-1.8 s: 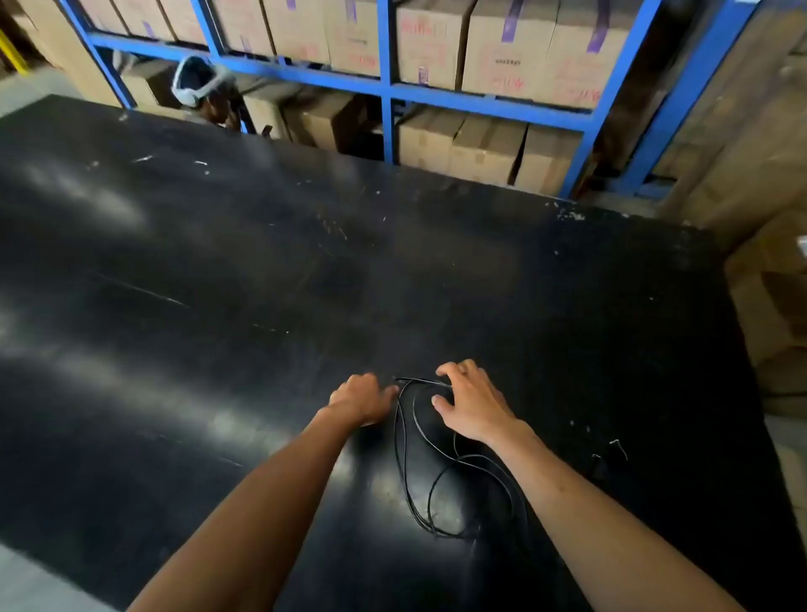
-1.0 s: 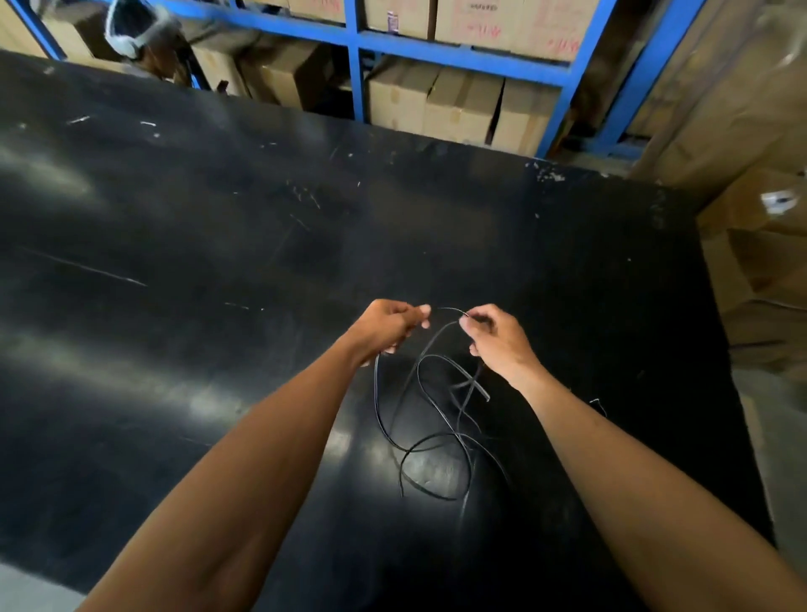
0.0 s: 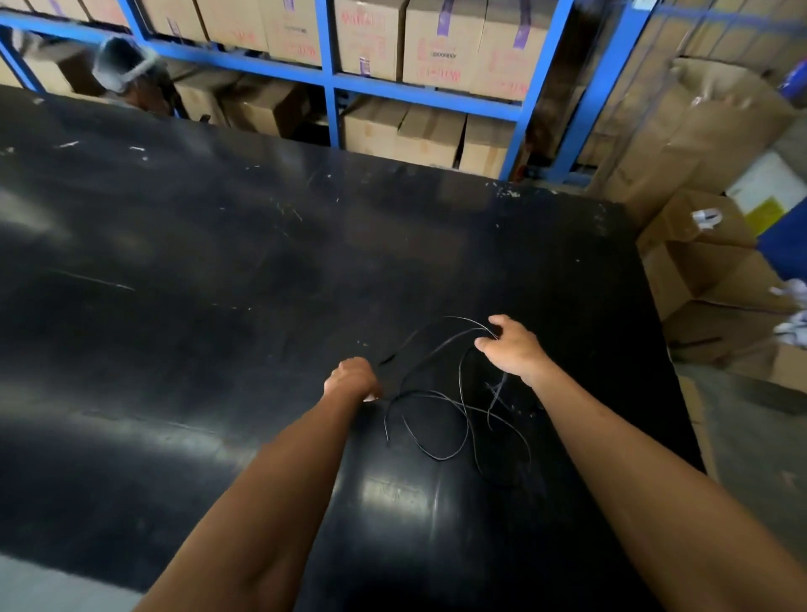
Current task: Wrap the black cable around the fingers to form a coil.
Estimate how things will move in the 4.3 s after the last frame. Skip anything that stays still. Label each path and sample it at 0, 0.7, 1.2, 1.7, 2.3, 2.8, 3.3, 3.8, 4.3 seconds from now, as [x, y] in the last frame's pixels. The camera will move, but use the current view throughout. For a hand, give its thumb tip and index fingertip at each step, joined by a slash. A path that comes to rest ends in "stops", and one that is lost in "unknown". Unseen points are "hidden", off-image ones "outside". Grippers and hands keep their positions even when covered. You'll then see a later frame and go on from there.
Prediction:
black cable: [448, 397] [447, 389] [467, 413] [476, 413] [488, 383] [523, 376] [514, 344] [548, 253] [511, 156]
left hand: [370, 397]/[362, 389] [411, 368]/[407, 372] [502, 303]/[524, 354] [511, 232]/[547, 227] [409, 214]/[427, 208] [511, 201]/[559, 196] [385, 39]/[422, 22] [511, 209]/[552, 213] [466, 41]/[512, 13]
right hand: [479, 341]/[488, 321] [439, 344]/[433, 343] unknown

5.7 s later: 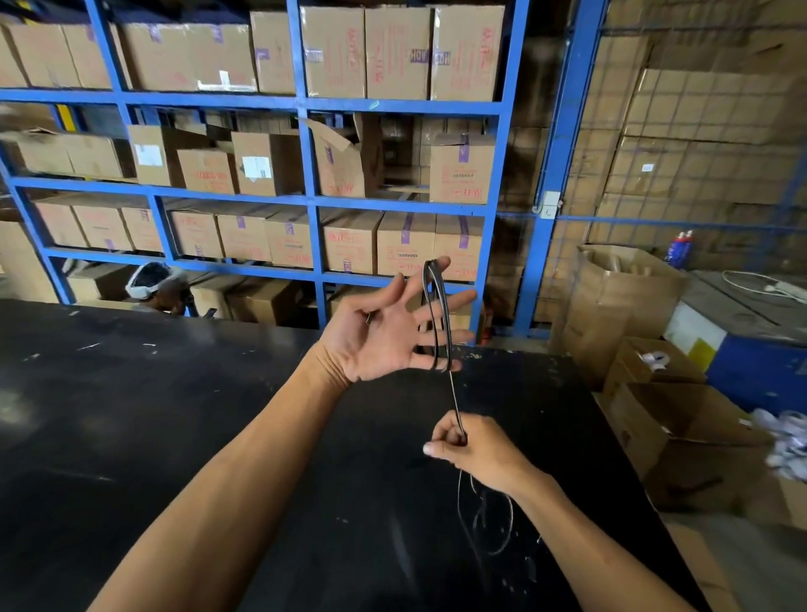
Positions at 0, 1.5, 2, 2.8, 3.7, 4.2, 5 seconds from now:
black cable: [439, 328] [396, 321] [428, 409] [413, 329] [453, 333] [395, 362] [437, 317]
left hand: [419, 287]/[458, 271] [382, 287]/[409, 281] [434, 388]/[455, 405] [404, 297]/[430, 295] [443, 303]/[486, 291] [384, 330]/[395, 345] [418, 291]/[458, 293]
right hand: [424, 450]/[435, 445] [451, 415]/[470, 449] [533, 256]/[519, 262] [454, 413]/[456, 438] [454, 377]/[444, 382] [473, 381]/[469, 405] [444, 388]/[428, 395]

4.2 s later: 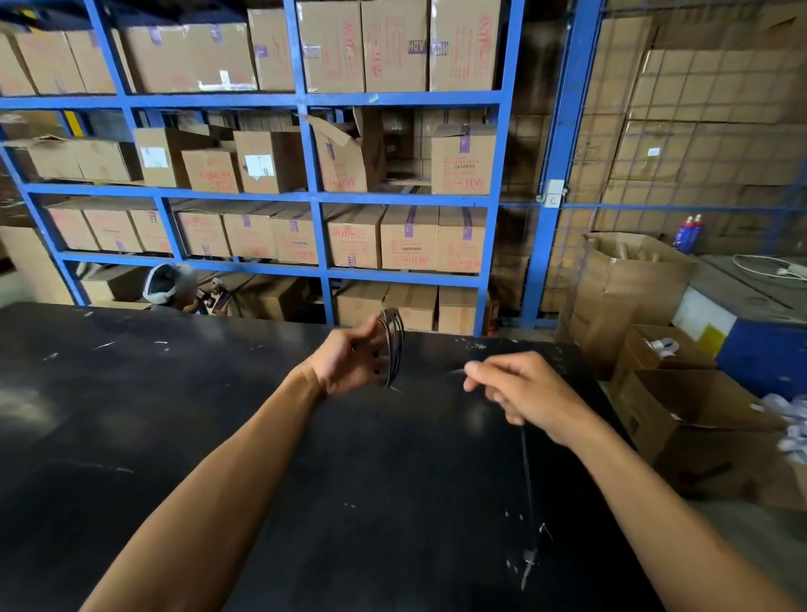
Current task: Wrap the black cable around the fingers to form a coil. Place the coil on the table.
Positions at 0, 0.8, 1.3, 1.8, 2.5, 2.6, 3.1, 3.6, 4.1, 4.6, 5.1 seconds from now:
black cable: [392, 348] [432, 303] [415, 385] [443, 337] [433, 364] [434, 380] [437, 405] [417, 405] [427, 406] [434, 388] [427, 397]
left hand: [381, 318]/[393, 332] [411, 278]/[451, 279] [413, 356]/[430, 377] [423, 310]/[466, 314] [430, 339]/[448, 351] [441, 354]/[453, 377] [437, 387]/[429, 418] [422, 365]/[414, 413] [435, 361]/[410, 395] [424, 345]/[403, 376] [417, 353]/[397, 385]
right hand: [467, 364]/[464, 387] [441, 372]/[426, 380] [474, 327]/[470, 335] [456, 352]/[444, 349] [443, 405]/[439, 417] [445, 407]/[445, 418] [470, 409]/[476, 420] [464, 391]/[461, 360] [453, 384]/[439, 360] [445, 371]/[422, 374] [450, 352]/[414, 367]

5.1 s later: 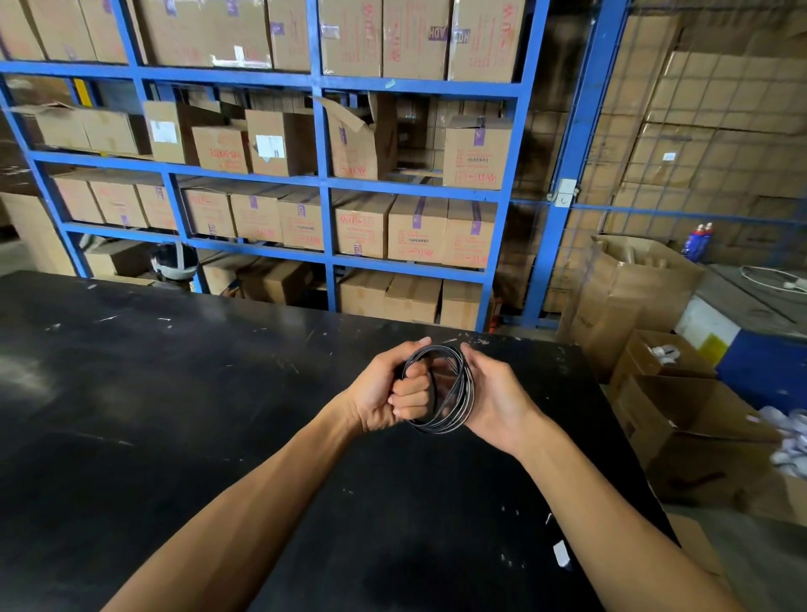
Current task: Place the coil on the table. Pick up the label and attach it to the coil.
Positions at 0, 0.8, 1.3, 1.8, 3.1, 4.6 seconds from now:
black cable: [438, 389] [447, 407] [453, 410] [457, 412] [507, 493] [513, 544]
left hand: [431, 344]/[409, 375] [438, 362]/[424, 387] [450, 359]/[433, 385] [447, 365]/[458, 371] [498, 465]/[504, 461] [509, 507]/[514, 508]
right hand: [463, 345]/[426, 359] [468, 358]/[447, 377] [471, 365]/[458, 347] [473, 373]/[463, 361] [567, 545]/[579, 550] outside/[564, 583]

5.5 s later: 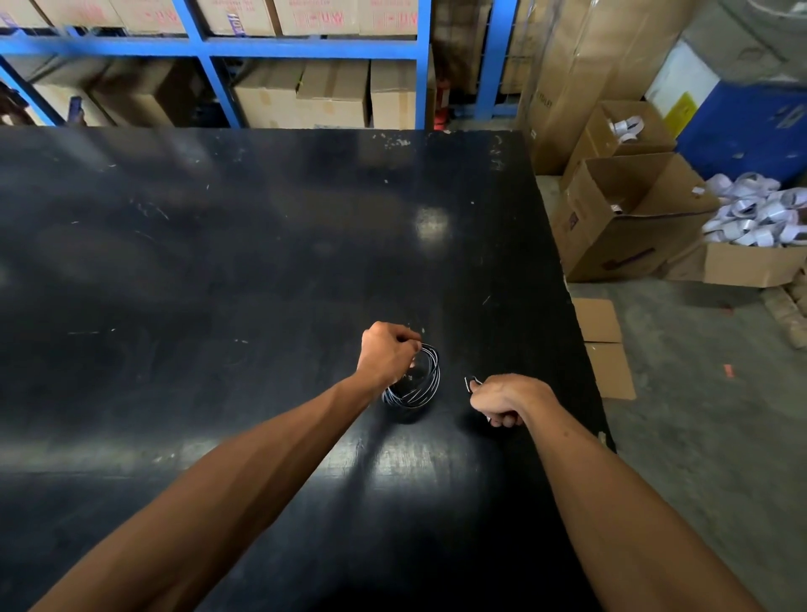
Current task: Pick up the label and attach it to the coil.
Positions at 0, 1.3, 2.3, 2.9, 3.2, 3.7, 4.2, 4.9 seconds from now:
black cable: [412, 377] [425, 348] [444, 337] [430, 342] [442, 336] [422, 314] [438, 324] [437, 316]
black tie with white label: [474, 386] [438, 333] [448, 284] [459, 293] [475, 296] [441, 341] [449, 343] [439, 349]
left hand: [413, 346]/[417, 343] [416, 311]/[424, 307] [439, 303]/[446, 297] [439, 310]/[446, 303] [433, 319]/[447, 304] [397, 289]/[403, 283] [438, 313]/[442, 302] [412, 302]/[424, 291]
right hand: [487, 402]/[492, 421] [446, 326]/[440, 317] [459, 318]/[460, 304] [450, 311]/[456, 283] [469, 307]/[470, 297] [437, 346]/[438, 311] [449, 307]/[461, 318] [444, 293]/[445, 289]

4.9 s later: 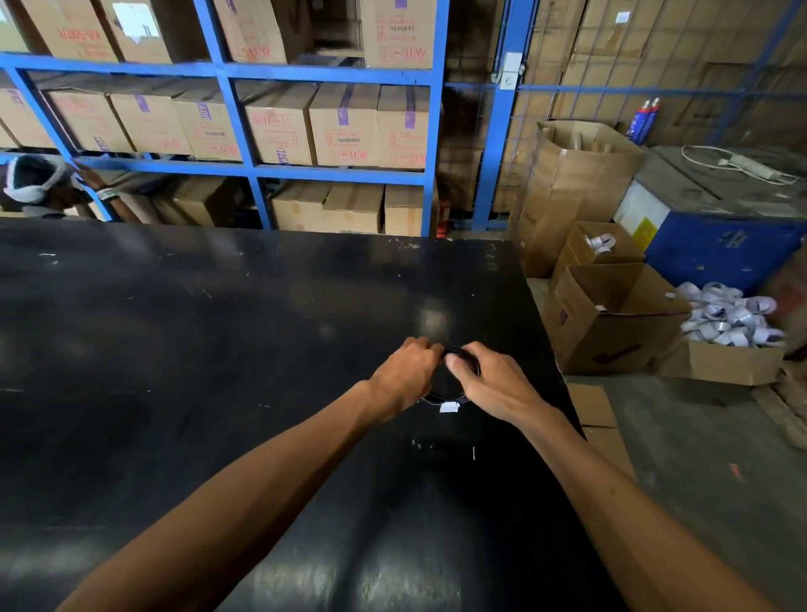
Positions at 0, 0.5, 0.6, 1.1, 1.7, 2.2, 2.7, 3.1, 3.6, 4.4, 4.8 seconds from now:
black cable: [448, 377] [447, 390] [441, 394] [421, 421] [423, 420] [436, 398] [443, 389] [441, 390] [436, 397] [439, 394] [445, 391]
black tie with white label: [449, 406] [444, 420] [436, 425] [420, 450] [427, 449] [445, 430] [467, 419] [462, 419] [437, 421] [431, 417] [426, 416]
short black tie strap: [478, 453] [478, 453] [478, 453] [480, 448] [459, 419] [446, 390] [446, 366] [440, 362] [440, 368] [447, 366] [469, 366]
left hand: [427, 365]/[437, 356] [434, 371]/[433, 374] [429, 374]/[427, 376] [411, 399]/[404, 405] [410, 398]/[405, 405] [425, 370]/[424, 364] [438, 368]/[441, 366] [436, 371]/[442, 369] [438, 388]/[442, 377] [439, 373]/[446, 374] [432, 352]/[439, 381]
right hand: [454, 356]/[454, 355] [459, 371]/[456, 374] [460, 368]/[457, 368] [480, 451]/[480, 439] [471, 432]/[466, 426] [447, 395]/[446, 400] [450, 384]/[454, 364] [447, 383]/[451, 369] [452, 375]/[450, 370] [455, 368]/[455, 364] [472, 372]/[470, 359]

